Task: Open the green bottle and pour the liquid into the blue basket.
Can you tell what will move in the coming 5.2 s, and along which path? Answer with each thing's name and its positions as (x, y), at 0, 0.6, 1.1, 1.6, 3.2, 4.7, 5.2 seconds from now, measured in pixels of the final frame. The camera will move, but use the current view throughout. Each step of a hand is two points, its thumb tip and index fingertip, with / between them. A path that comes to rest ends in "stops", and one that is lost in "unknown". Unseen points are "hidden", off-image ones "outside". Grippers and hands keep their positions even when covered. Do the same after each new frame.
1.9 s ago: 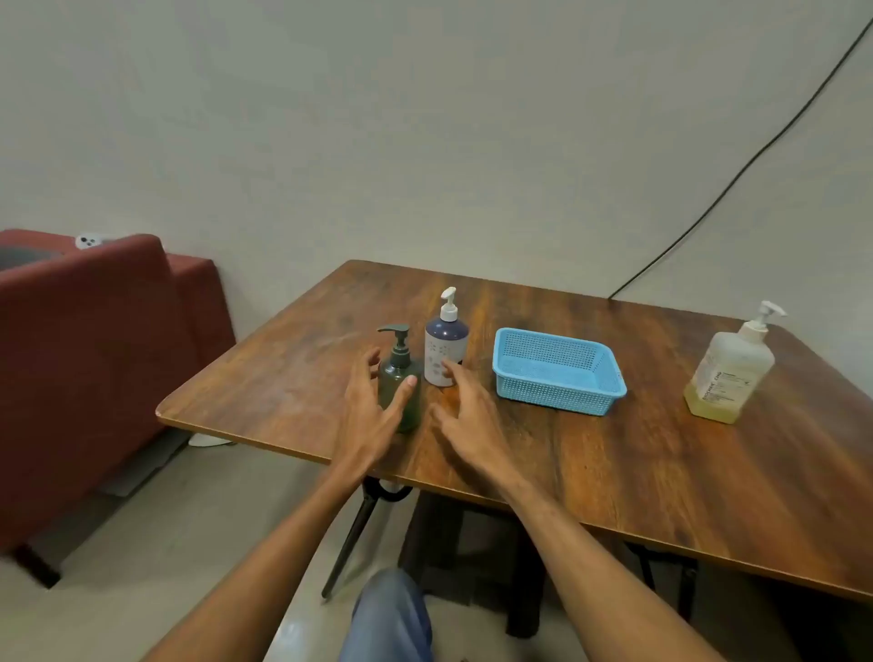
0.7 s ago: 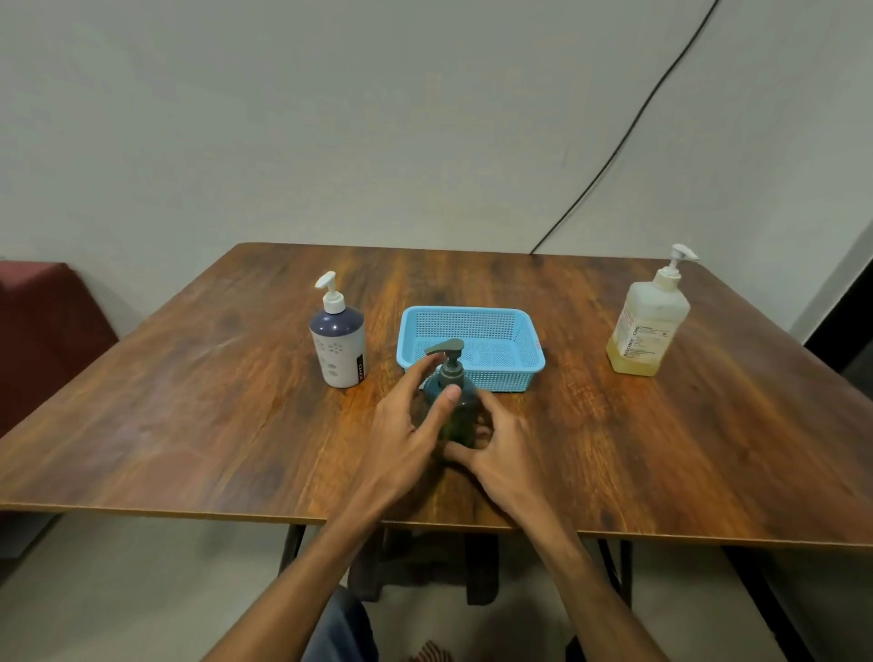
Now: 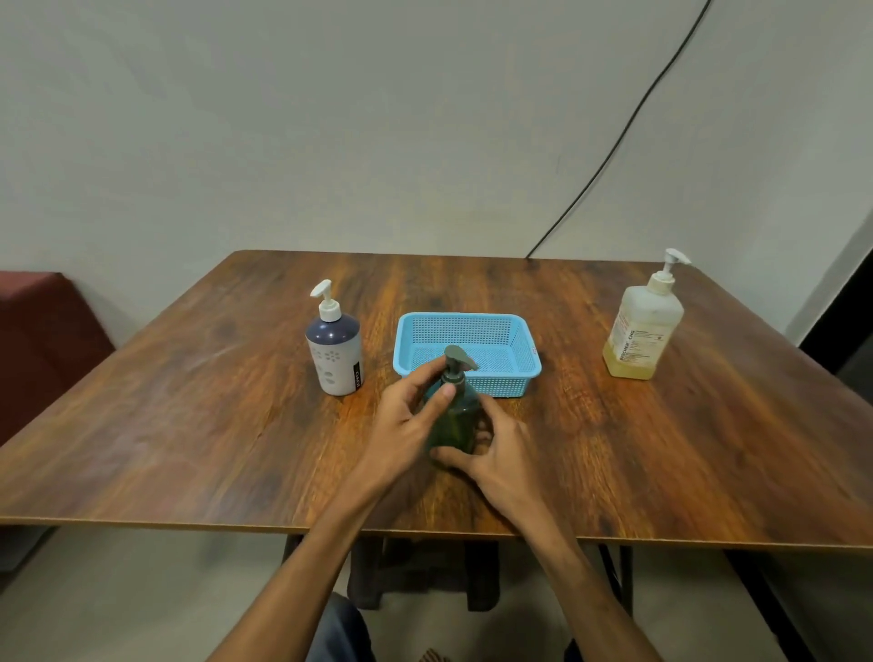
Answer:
green pump with yellow tube: (454, 367) (454, 365) (455, 363) (424, 308) (347, 430) (334, 429) (334, 429)
white bottle with yellow liquid: (642, 330) (642, 330) (642, 330) (642, 330) (642, 330) (641, 330) (587, 376)
white pump with tube: (666, 274) (666, 274) (666, 274) (666, 274) (666, 274) (660, 276) (609, 309)
left hand: (449, 388)/(454, 357) (468, 383)/(447, 352) (462, 384)/(446, 355) (440, 325)/(413, 302) (365, 421)/(348, 395) (468, 440)/(453, 380) (471, 435)/(445, 379)
right hand: (431, 449)/(460, 385) (431, 450)/(462, 386) (433, 449)/(463, 386) (428, 449)/(460, 383) (429, 450)/(464, 385) (614, 342)/(669, 314) (553, 391)/(607, 358)

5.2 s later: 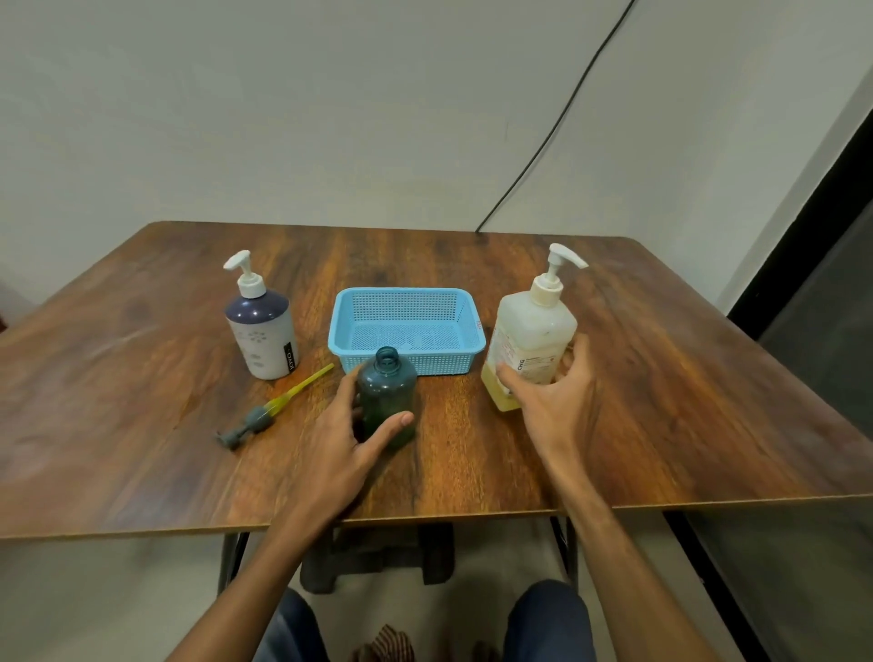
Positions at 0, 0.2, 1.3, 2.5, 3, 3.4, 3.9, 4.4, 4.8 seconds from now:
white bottle with yellow liquid: (528, 348) (496, 377) (488, 389) (499, 379) stops
white pump with tube: (550, 278) (512, 307) (506, 322) (509, 319) (504, 320) (504, 318) (504, 319) (503, 320) (528, 285)
left hand: (409, 416)/(382, 356) (409, 416)/(378, 355) (481, 395)/(442, 332) (515, 377)/(471, 321) stops
right hand: (496, 365)/(549, 330) (463, 394)/(520, 350) (497, 324)/(524, 297) (497, 332)/(504, 298) (492, 335)/(510, 300) (495, 329)/(500, 300) (498, 327)/(503, 300) (483, 331)/(498, 308) (516, 292)/(522, 271)

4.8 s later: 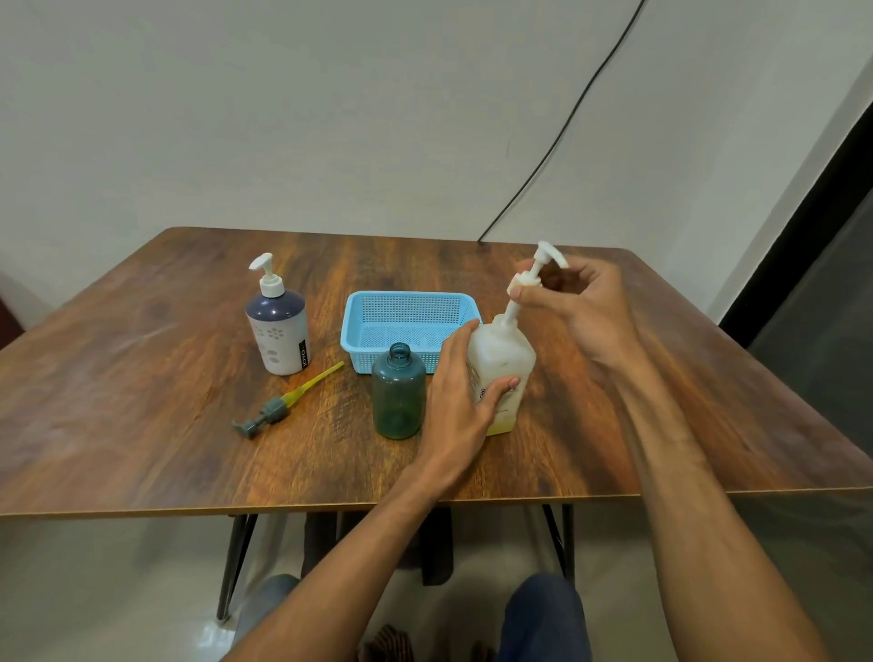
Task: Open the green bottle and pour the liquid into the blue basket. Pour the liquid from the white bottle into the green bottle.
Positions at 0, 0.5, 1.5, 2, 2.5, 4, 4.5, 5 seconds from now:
white bottle with yellow liquid: (499, 373) (500, 372) (499, 373) (500, 370) (495, 374) (463, 352) stops
white pump with tube: (528, 278) (609, 222) (545, 403) (526, 429) stops
left hand: (513, 375)/(474, 322) (512, 375)/(474, 323) (513, 377)/(474, 322) (516, 376)/(471, 315) (409, 382)/(367, 344) (429, 399)/(390, 350) stops
right hand: (516, 293)/(522, 275) (593, 230)/(615, 203) (534, 402)/(543, 386) (484, 397)/(532, 342) (457, 396)/(504, 351) (469, 395)/(473, 315) (475, 393)/(473, 311) (478, 391)/(475, 309)

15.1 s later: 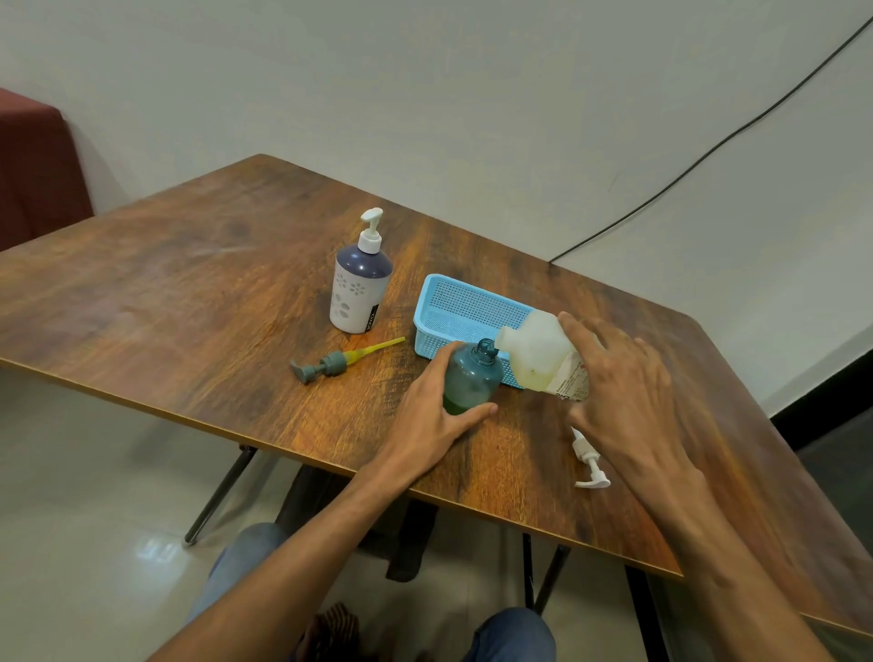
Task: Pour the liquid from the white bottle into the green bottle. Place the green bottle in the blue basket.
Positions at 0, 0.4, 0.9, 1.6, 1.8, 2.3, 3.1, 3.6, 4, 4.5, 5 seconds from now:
green pump with yellow tube: (337, 363) (337, 363) (337, 363) (337, 363) (337, 363) (337, 363) (337, 361) (347, 347) (409, 307) (455, 258) (479, 276)
white bottle with yellow liquid: (546, 355) (546, 354) (545, 356) (569, 381) (557, 392) (552, 400) stops
left hand: (495, 408)/(466, 347) (497, 408)/(467, 345) (496, 407)/(469, 345) (497, 407)/(472, 347) (497, 409)/(472, 347) (497, 418)/(464, 344) (349, 380)/(334, 341) (355, 364)/(344, 334) (420, 323)/(401, 290) (471, 269)/(464, 248) (498, 289)/(477, 273)
right hand: (561, 411)/(567, 322) (558, 410)/(567, 319) (558, 409)/(567, 320) (532, 404)/(574, 359) (517, 411)/(565, 367) (511, 415)/(575, 376) (421, 429)/(503, 391) (428, 397)/(486, 372) stops

